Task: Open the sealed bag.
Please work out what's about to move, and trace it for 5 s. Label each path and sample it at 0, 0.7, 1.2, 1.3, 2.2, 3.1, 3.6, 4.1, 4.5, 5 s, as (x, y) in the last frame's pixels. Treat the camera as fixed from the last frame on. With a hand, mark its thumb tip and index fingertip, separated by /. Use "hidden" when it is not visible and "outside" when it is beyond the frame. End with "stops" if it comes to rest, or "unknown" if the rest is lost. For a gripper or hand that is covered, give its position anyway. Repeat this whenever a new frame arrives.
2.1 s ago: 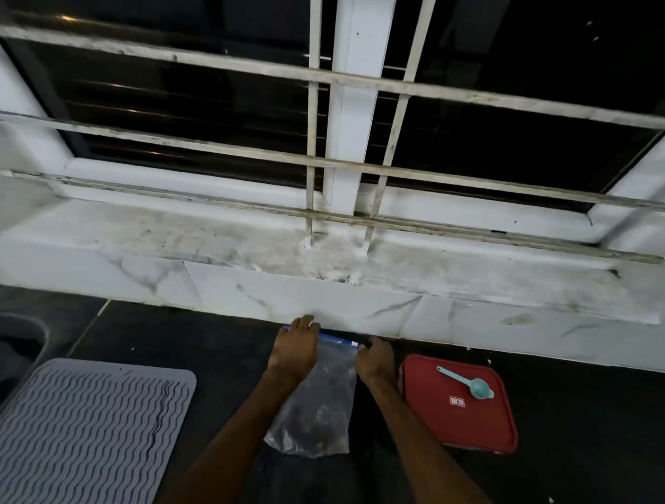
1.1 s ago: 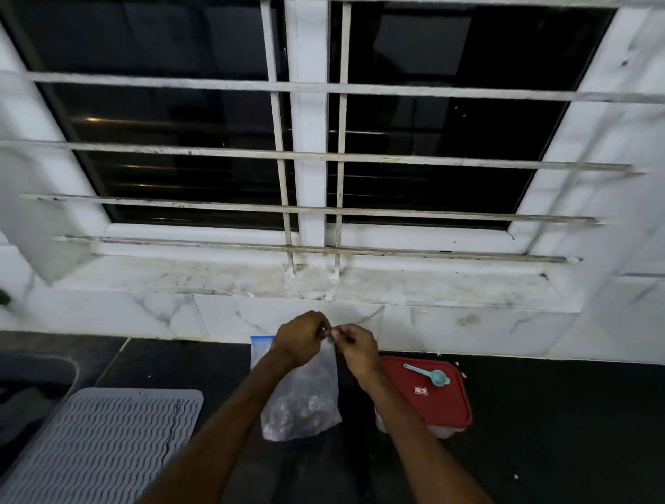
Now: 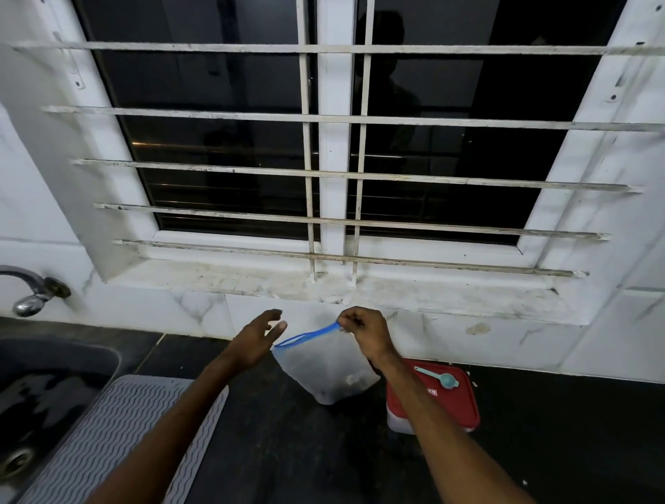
clear zip bag with blue seal: (326, 366) (335, 387) (334, 379) (332, 379) (345, 385) (326, 403) (324, 369) (337, 385) (326, 367) (342, 382)
left hand: (285, 323)/(284, 314) (338, 354)/(330, 358) (331, 349)/(326, 355) (327, 347)/(327, 354) (326, 344)/(326, 348) (304, 344)/(312, 354) (304, 327)/(305, 345) (330, 358)/(334, 360) (307, 350)/(320, 356) (341, 350)/(340, 362)
right hand: (340, 322)/(338, 322) (347, 320)/(347, 314) (327, 338)/(330, 344) (328, 340)/(329, 345) (331, 340)/(334, 354) (330, 336)/(344, 350) (339, 354)/(335, 357) (339, 356)/(340, 355) (337, 348)/(362, 340) (347, 334)/(341, 347)

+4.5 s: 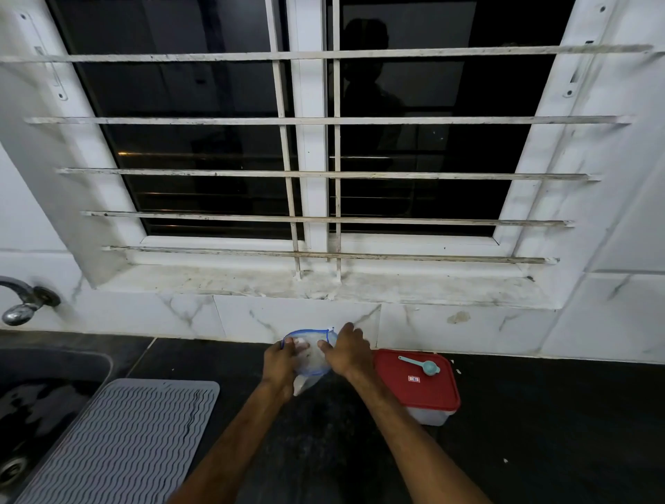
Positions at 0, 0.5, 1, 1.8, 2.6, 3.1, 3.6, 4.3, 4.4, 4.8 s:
clear zip bag with blue seal: (310, 358) (325, 371) (324, 378) (315, 367) (310, 362) (306, 373) (310, 365) (310, 361) (310, 362) (302, 363)
left hand: (290, 343)/(304, 348) (322, 340)/(322, 353) (294, 355)/(312, 356) (322, 348)/(307, 318) (308, 351)/(306, 357) (289, 348)/(305, 359) (304, 350)/(298, 361) (295, 347)/(306, 346) (297, 346)/(301, 344) (290, 349)/(285, 358)
right hand: (320, 340)/(345, 332) (329, 326)/(323, 339) (303, 339)/(315, 341) (323, 346)/(315, 350) (328, 348)/(320, 352) (311, 352)/(322, 337) (323, 350)/(317, 357) (327, 345)/(326, 351) (324, 345)/(325, 350) (311, 362)/(328, 366)

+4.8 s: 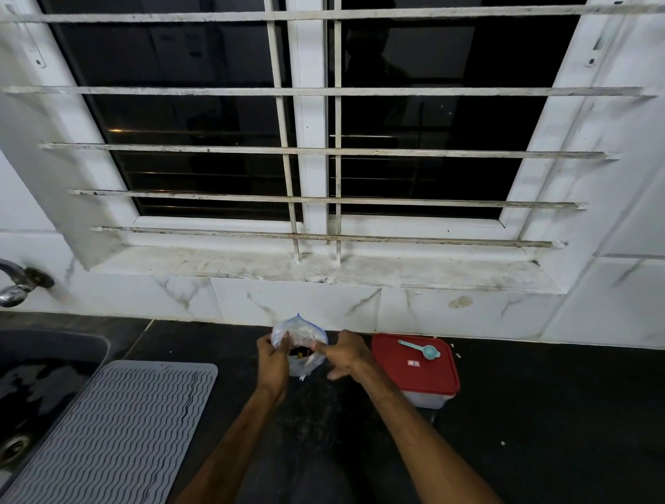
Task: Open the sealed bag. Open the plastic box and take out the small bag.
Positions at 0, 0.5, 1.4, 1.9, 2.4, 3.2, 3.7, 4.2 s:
clear zip bag with blue seal: (299, 347) (303, 381) (302, 384) (302, 382) (297, 393) (297, 412) stops
clear plastic box: (419, 397) (419, 397) (419, 397) (419, 397) (419, 397) (419, 397) (405, 396) (407, 408)
light blue measuring spoon: (422, 349) (422, 349) (422, 349) (422, 349) (422, 349) (422, 349) (410, 360) (472, 375)
left hand: (288, 333)/(282, 342) (297, 394)/(285, 386) (311, 381)/(293, 383) (306, 397)/(278, 371) (293, 411)/(274, 385) (336, 368)/(324, 345) (378, 382)/(369, 385) (376, 395)/(373, 411)
right hand: (309, 346)/(327, 350) (306, 374)/(342, 365) (322, 394)/(321, 393) (315, 384)/(320, 388) (319, 395)/(321, 387) (398, 339)/(397, 326) (423, 371)/(413, 358) (470, 390)/(477, 383)

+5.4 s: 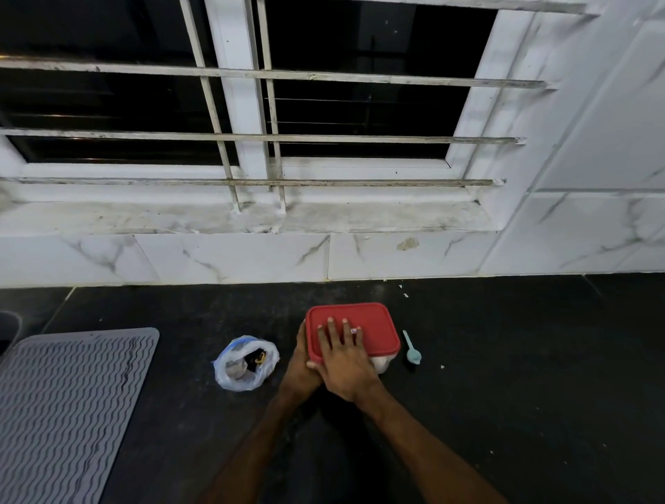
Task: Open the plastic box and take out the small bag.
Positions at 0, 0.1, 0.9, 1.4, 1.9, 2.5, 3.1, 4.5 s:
red plastic lid: (352, 330) (353, 328) (360, 282) (439, 317) (431, 405) (431, 420) stops
clear plastic box: (369, 362) (370, 360) (348, 344) stops
small clear plastic bag: hidden hidden (358, 343) (358, 343) (358, 343) (358, 343) (349, 344) (300, 356)
left hand: (339, 359)/(308, 323) (335, 356)/(307, 322) (354, 373)/(323, 322) (332, 385)/(304, 331) (329, 353)/(304, 320) (324, 352)/(301, 328) (322, 352)/(300, 329) (315, 396)/(288, 332)
right hand: (309, 361)/(325, 337) (310, 356)/(322, 325) (366, 279)/(358, 276) (484, 288)/(468, 295) (475, 383)/(468, 390) (423, 350)/(417, 343) (351, 327)/(344, 314) (307, 345)/(310, 341)

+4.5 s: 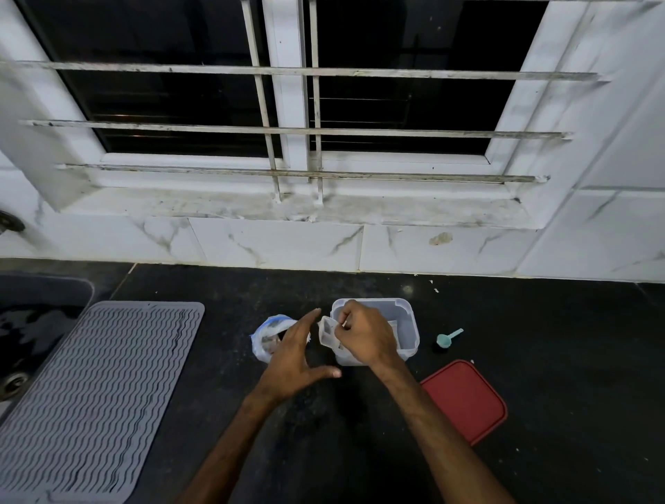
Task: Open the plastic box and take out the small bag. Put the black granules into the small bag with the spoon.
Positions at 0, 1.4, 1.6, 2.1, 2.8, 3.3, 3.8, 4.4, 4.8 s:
clear zip bag with blue seal: (274, 338) (274, 338) (274, 338) (274, 338) (274, 338) (284, 335) (279, 346) (281, 352) (282, 356)
light blue measuring spoon: (449, 338) (449, 338) (449, 338) (446, 340) (442, 342) (352, 298) hidden hidden hidden
small clear plastic bag: (330, 334) (327, 355) (325, 363) (344, 376) (338, 386) stops
left hand: (343, 369)/(321, 311) (337, 375)/(320, 331) (333, 369)/(333, 349) (356, 385)/(340, 363) (276, 343)/(247, 340) (277, 338)/(269, 352) (272, 349)/(265, 352) (282, 358)/(263, 351) (282, 346)/(269, 348)
right hand: (337, 323)/(340, 321) (336, 387)/(324, 361) (332, 392)/(325, 378) (406, 318)/(401, 310) (454, 348)/(447, 337) (356, 304)/(358, 306) (307, 345)/(306, 341) (297, 353)/(305, 353) (295, 361)/(299, 369)

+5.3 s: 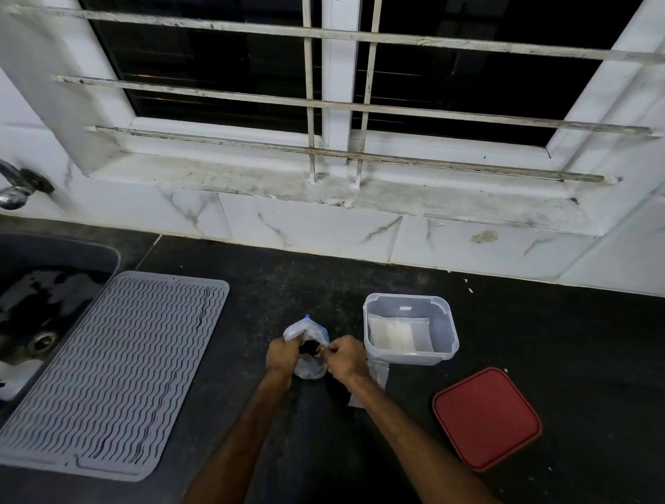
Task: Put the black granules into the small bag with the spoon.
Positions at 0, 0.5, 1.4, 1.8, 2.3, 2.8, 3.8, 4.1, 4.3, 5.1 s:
clear zip bag with blue seal: (308, 348) (302, 342) (301, 332) (304, 335) (304, 335) (304, 335) (304, 335) (304, 335) (304, 335) (298, 331)
light blue measuring spoon: (321, 348) (316, 345) (326, 337) (387, 335) (406, 343) (396, 358) (405, 367) (404, 362) (407, 359) (311, 333)
small clear plastic bag: (373, 382) (373, 382) (373, 382) (373, 382) (375, 391) (376, 386) (383, 378) (387, 377) (389, 378) (384, 368)
left hand: (296, 337)/(300, 341) (295, 334)/(295, 339) (292, 322)/(300, 329) (309, 338)/(301, 335) (374, 370)/(371, 365) (371, 369)/(371, 360) (372, 380)/(373, 378) (377, 377)/(377, 371) (380, 375)/(384, 363) (301, 332)/(285, 356)
right hand: (321, 350)/(322, 362) (321, 344)/(323, 360) (330, 337)/(327, 347) (391, 337)/(387, 345) (406, 343)/(403, 353) (395, 357)/(396, 368) (400, 369)/(402, 367) (409, 362)/(408, 368) (412, 360)/(409, 367) (316, 330)/(319, 335)

